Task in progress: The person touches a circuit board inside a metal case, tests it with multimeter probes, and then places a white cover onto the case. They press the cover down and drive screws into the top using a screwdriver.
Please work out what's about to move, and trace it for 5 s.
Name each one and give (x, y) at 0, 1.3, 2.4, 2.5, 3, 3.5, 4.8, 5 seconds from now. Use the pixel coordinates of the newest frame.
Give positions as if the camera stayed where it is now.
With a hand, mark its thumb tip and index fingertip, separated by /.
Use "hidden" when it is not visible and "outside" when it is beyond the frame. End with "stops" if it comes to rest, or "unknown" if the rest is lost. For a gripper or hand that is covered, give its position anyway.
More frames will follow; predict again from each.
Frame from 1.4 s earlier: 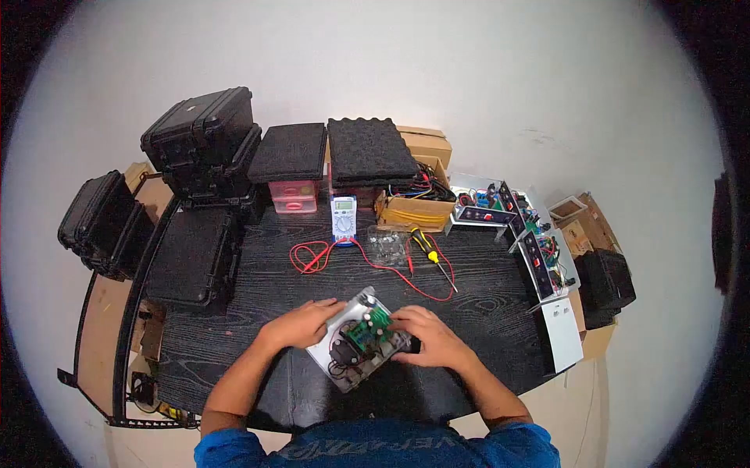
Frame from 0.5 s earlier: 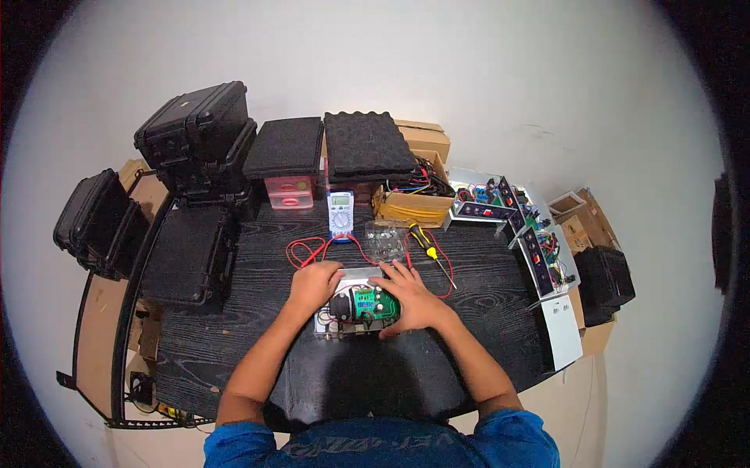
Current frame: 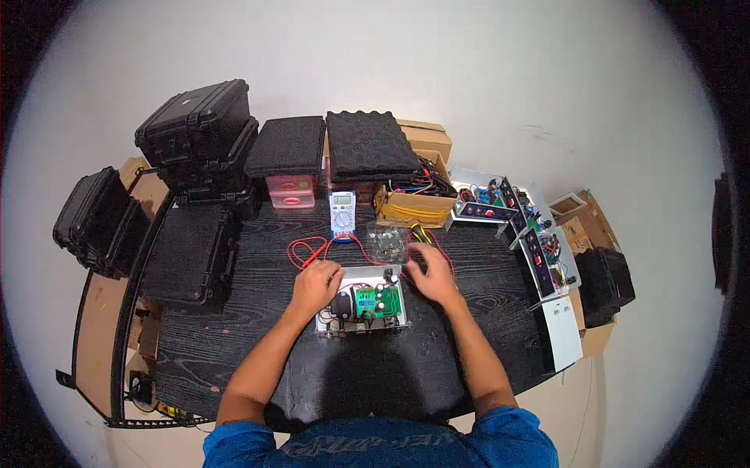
red multimeter probe: (409, 255) (441, 226) (430, 281) (430, 282) (416, 273) (414, 271) (412, 279) (413, 279)
red multimeter probe: (312, 257) (312, 257) (311, 252) (312, 254) (325, 242) (354, 276) stops
left hand: (341, 273)/(338, 269) (338, 274)/(338, 269) (314, 254)/(306, 251) (313, 256)/(307, 253) (332, 247)/(331, 248) (362, 284)/(359, 278) (362, 288)/(363, 284) (362, 288)/(363, 283)
right hand: (409, 266)/(413, 246) (440, 221)/(437, 227) (421, 279)/(417, 277) (421, 280)/(418, 278) (405, 275)/(404, 276) (403, 275)/(404, 276) (403, 283)/(403, 281) (402, 282)/(403, 281)

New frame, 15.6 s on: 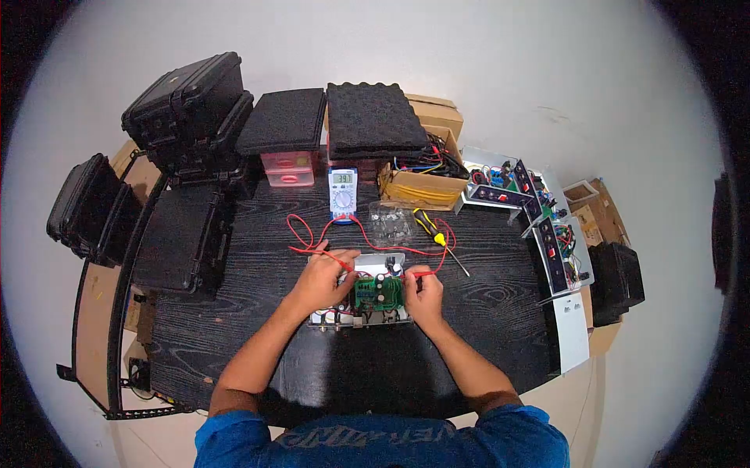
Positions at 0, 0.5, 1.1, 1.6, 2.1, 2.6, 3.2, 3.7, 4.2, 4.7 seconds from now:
red multimeter probe: (420, 274) (420, 273) (425, 274) (424, 271) (423, 272) (422, 272) (424, 272) (422, 271) (401, 266) (379, 258)
red multimeter probe: (345, 264) (345, 264) (325, 250) (334, 190) (335, 190) (337, 195) (332, 187) (318, 259) (335, 283) (333, 282)
left hand: (354, 274)/(350, 271) (354, 274)/(349, 272) (338, 257)/(339, 257) (347, 203)/(333, 193) (345, 207)/(333, 197) (345, 212)/(336, 203) (335, 194)/(333, 193) (326, 260)/(327, 256) (342, 287)/(344, 283) (342, 287)/(343, 284)
right hand: (407, 274)/(409, 273) (407, 274)/(408, 273) (413, 271)/(413, 271) (412, 269)/(411, 272) (411, 270)/(410, 272) (410, 271)/(410, 274) (411, 270)/(411, 270) (412, 269)/(413, 267) (386, 271)/(388, 266) (369, 272)/(371, 269)

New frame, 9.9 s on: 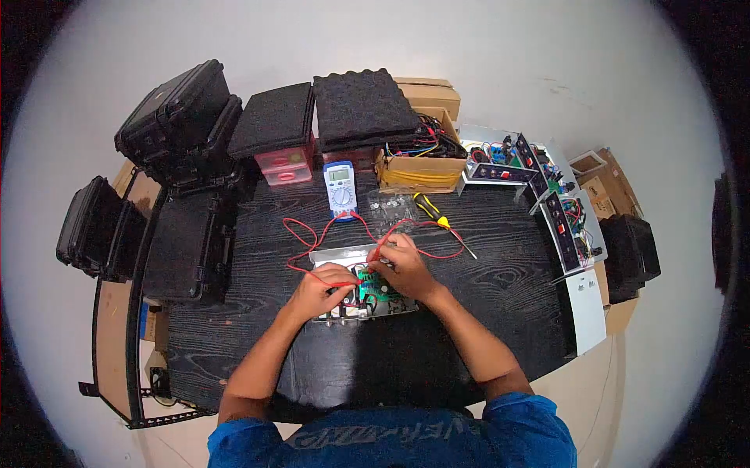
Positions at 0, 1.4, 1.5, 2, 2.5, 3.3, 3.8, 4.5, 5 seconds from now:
right hand: (371, 265)/(374, 259) (374, 264)/(376, 258) (374, 264)/(376, 258) (373, 264)/(375, 259) (371, 272)/(372, 267) (368, 281)/(368, 274) stops

